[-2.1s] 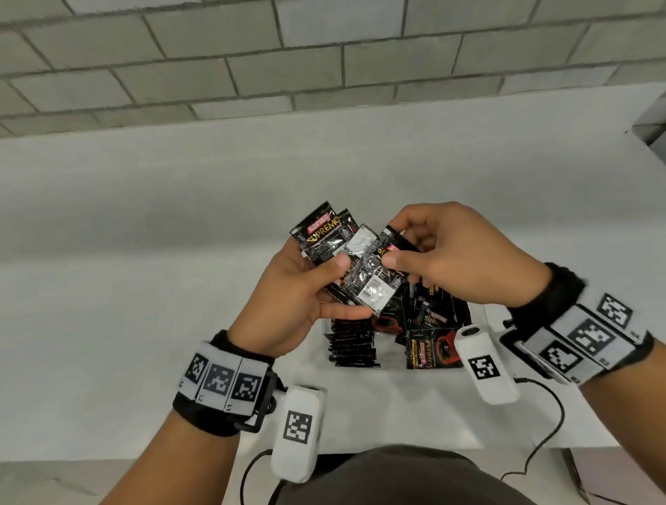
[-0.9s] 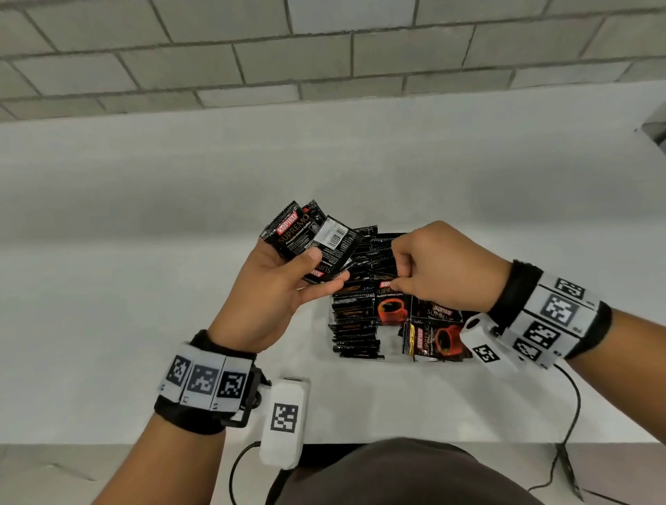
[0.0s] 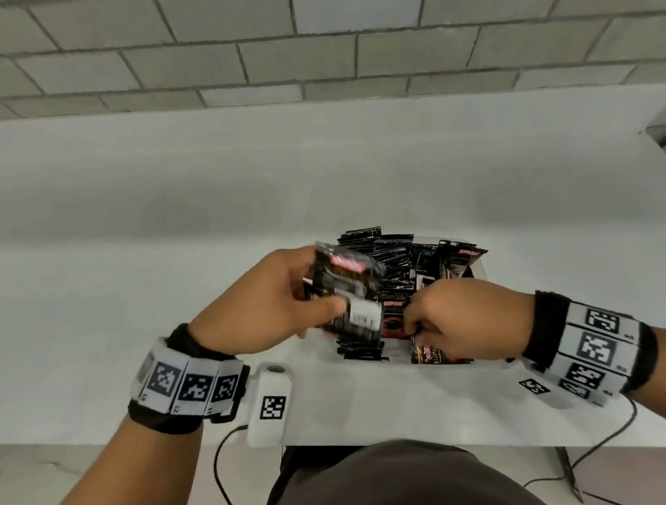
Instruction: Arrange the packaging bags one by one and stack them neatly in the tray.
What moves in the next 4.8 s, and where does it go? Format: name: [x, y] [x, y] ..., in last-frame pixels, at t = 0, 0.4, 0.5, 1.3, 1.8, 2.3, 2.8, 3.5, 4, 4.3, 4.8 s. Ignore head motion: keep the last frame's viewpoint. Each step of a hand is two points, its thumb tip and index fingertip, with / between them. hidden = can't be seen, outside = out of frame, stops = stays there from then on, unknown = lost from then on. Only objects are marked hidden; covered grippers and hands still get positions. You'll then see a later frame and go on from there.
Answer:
bunch of black coffee sachets: [346, 289] [399, 344] [398, 343] [393, 337] [383, 320] [358, 238] [363, 253] [354, 236] [306, 240] [303, 242] [327, 246]
black coffee sachet with red cup: hidden hidden hidden hidden hidden [385, 261] [420, 194] [394, 257] [395, 302] [395, 302] [396, 311]
black coffee sachet with red cup: hidden hidden hidden hidden hidden hidden [369, 260] [357, 246] [312, 252] [310, 255] [336, 259]
left hand: [345, 297]/[357, 266] [390, 352]/[391, 339] [393, 344]/[386, 332] [392, 334]/[385, 325] [380, 324]/[393, 314] [374, 255]/[374, 239] [372, 260]/[371, 236] [361, 261]/[357, 222] [316, 254]/[309, 224] [315, 257]/[306, 225] [339, 263]/[332, 231]
right hand: [410, 338]/[408, 336] [440, 328]/[441, 342] [443, 330]/[451, 338] [449, 321]/[418, 310] [434, 315]/[409, 302] [381, 250]/[393, 243] [443, 200]/[444, 184] [417, 243]/[418, 233] [407, 287]/[409, 285] [407, 285]/[410, 283] [396, 293]/[417, 278]

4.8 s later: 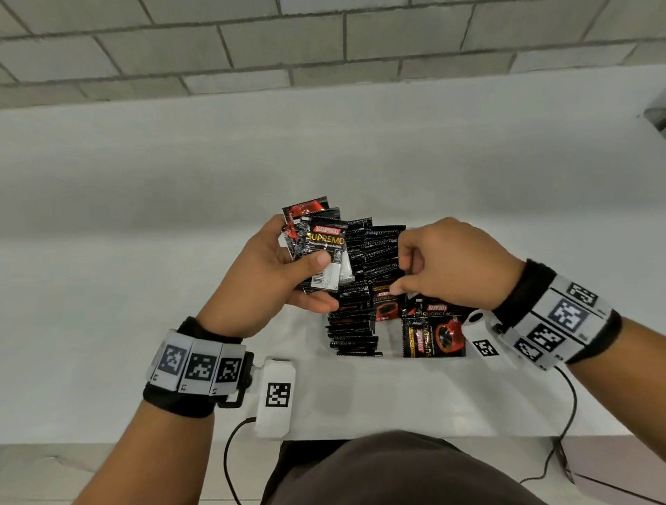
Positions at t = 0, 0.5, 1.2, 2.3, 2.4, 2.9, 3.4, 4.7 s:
bunch of black coffee sachets: [314, 239] [344, 234] [359, 248] [308, 245] [310, 244] [336, 236] [366, 230] [309, 239]
black coffee sachet with red cup: [324, 253] [376, 272] [391, 263] [385, 307] [386, 307] hidden hidden hidden
black coffee sachet with red cup: hidden hidden [364, 271] [317, 261] [319, 259] [372, 271] [364, 257] [387, 308]
black coffee sachet with red cup: hidden hidden hidden hidden hidden [332, 247] hidden [311, 252]
left hand: [327, 257]/[320, 223] [350, 252]/[352, 226] [374, 275]/[357, 229] [317, 256]/[305, 227] [317, 256]/[307, 226] [346, 271]/[339, 234] [379, 283]/[376, 240] [315, 262]/[307, 235]
right hand: [387, 287]/[408, 271] [383, 253]/[383, 234] [386, 243]/[373, 237] [385, 287]/[400, 282] [385, 293]/[397, 284] [376, 264]/[382, 252] [369, 259]/[373, 248] [397, 288]/[401, 292]

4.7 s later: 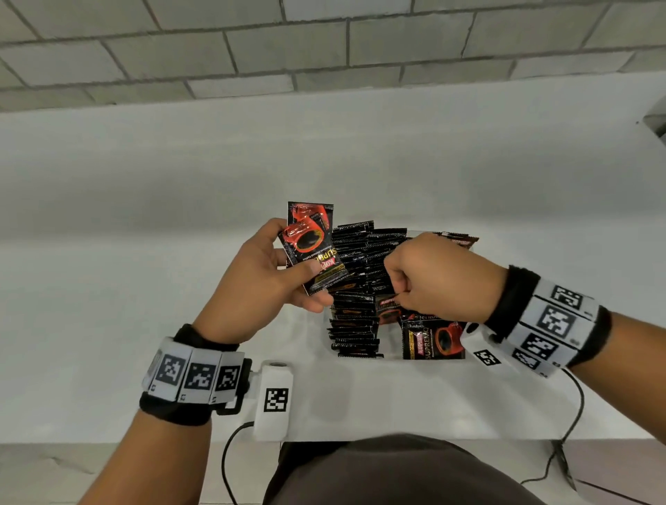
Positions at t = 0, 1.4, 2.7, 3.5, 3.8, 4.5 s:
black coffee sachet with red cup: [313, 254] [391, 306] [390, 324] [390, 324] hidden hidden
black coffee sachet with red cup: [312, 212] [314, 244] [365, 262] [396, 297] [391, 314] [388, 316]
left hand: [317, 264]/[309, 237] [317, 258]/[316, 244] [343, 266]/[359, 233] [371, 370]/[375, 309] [371, 357]/[371, 329] [370, 357]/[392, 311]
right hand: [398, 290]/[402, 294] [391, 292]/[400, 281] [372, 253]/[381, 214] [408, 285]/[414, 280] [399, 308]/[408, 305] [412, 318]/[420, 294]

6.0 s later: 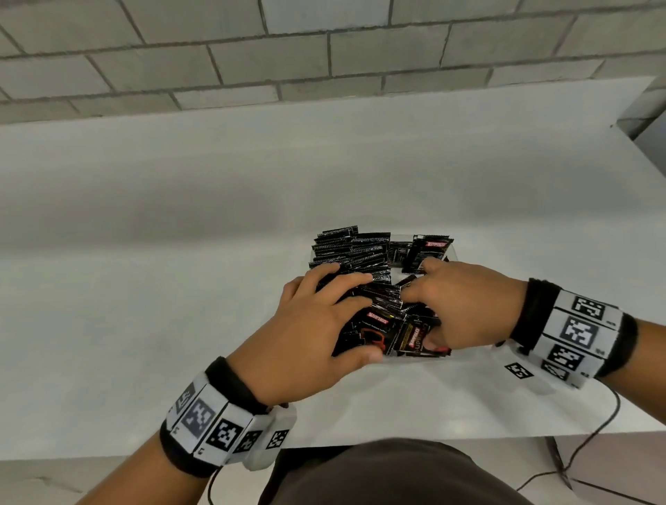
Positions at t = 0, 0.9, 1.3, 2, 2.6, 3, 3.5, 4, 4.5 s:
handful of black coffee sachets: [419, 333] [421, 327] [424, 326] [404, 240] [348, 255] [280, 242] [275, 255] [314, 265] [295, 253]
black coffee sachet with red cup: hidden hidden hidden [408, 250] [371, 259] [406, 297] [377, 327] stops
black coffee sachet with red cup: hidden hidden hidden hidden hidden [312, 244] [305, 258] [346, 273] [394, 255]
black coffee sachet with red cup: hidden hidden hidden hidden [329, 251] [270, 242] [271, 259] [300, 277] [285, 265]
left hand: [381, 352]/[376, 305] [360, 300]/[376, 279] [378, 314]/[387, 273] [403, 301]/[387, 215] [351, 251]/[355, 230] [285, 233]/[293, 218] [283, 250]/[292, 237] [324, 278]/[340, 249] [298, 261]/[308, 241]
right hand: [423, 341]/[415, 316] [435, 337]/[410, 320] [426, 338]/[405, 314] [409, 260]/[398, 228] [369, 246]/[371, 211] [406, 269]/[401, 266] [382, 319]/[392, 306] [364, 259]/[387, 262] [416, 239]/[417, 228]

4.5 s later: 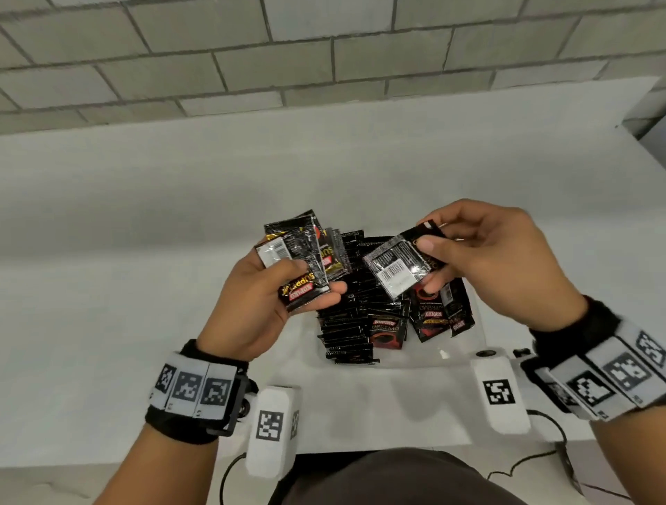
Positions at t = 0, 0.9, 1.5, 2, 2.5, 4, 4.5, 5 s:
handful of black coffee sachets: [303, 258] [295, 265] [294, 271] [301, 270] [342, 277] [310, 255] [354, 290] [347, 291]
black coffee sachet with red cup: [403, 260] [408, 308] [386, 338] [385, 338] [389, 339] hidden hidden hidden
black coffee sachet with red cup: [292, 271] [285, 276] [285, 280] [290, 279] [379, 269] [389, 345] [392, 351] [392, 351]
black coffee sachet with red cup: hidden hidden hidden hidden [344, 278] [311, 253] [375, 285] [392, 266]
left hand: [305, 266]/[315, 246] [296, 271]/[306, 251] [296, 276]/[307, 255] [303, 277]/[313, 253] [351, 268]/[367, 252] [309, 260]/[318, 245] [362, 293]/[361, 265] [358, 292]/[356, 268]
right hand: [424, 243]/[424, 232] [424, 307]/[424, 286] [385, 336]/[403, 291] [384, 337]/[403, 284] [386, 263]/[382, 247] [392, 343]/[418, 321] [382, 255]/[391, 235] [402, 250]/[389, 243]

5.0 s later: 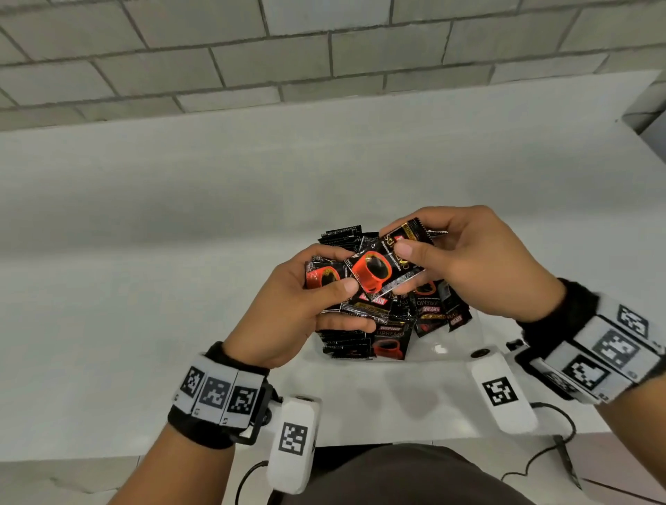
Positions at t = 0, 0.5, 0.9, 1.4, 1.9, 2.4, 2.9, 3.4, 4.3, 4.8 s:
handful of black coffee sachets: [343, 285] [305, 258] [313, 262] [312, 263] [318, 267] [324, 272] [308, 275] [310, 274] [307, 259] [299, 263]
black coffee sachet with red cup: [387, 260] [412, 318] [391, 343] [386, 340] [384, 342] [384, 345] [384, 345] hidden hidden hidden
black coffee sachet with red cup: [366, 303] [319, 254] [329, 258] [326, 261] [334, 264] [379, 262] [411, 305] [383, 341] [381, 344] hidden
black coffee sachet with red cup: hidden [275, 259] [282, 261] [280, 265] [288, 268] [323, 269] [325, 280] [329, 279] [383, 253] [385, 345]
left hand: [353, 286]/[352, 263] [301, 264]/[297, 244] [308, 268]/[306, 246] [307, 272]/[305, 251] [315, 275]/[313, 252] [337, 275]/[337, 251] [300, 269]/[303, 246] [301, 267]/[304, 243] [306, 263]/[311, 238] [300, 264]/[303, 241]
right hand: [398, 244]/[385, 237] [422, 315]/[412, 308] [404, 329]/[414, 292] [400, 340]/[412, 310] [395, 348]/[429, 307] [377, 279]/[382, 265] [419, 307]/[420, 276] [392, 332]/[392, 322] [406, 261]/[416, 251] [387, 344]/[379, 322]

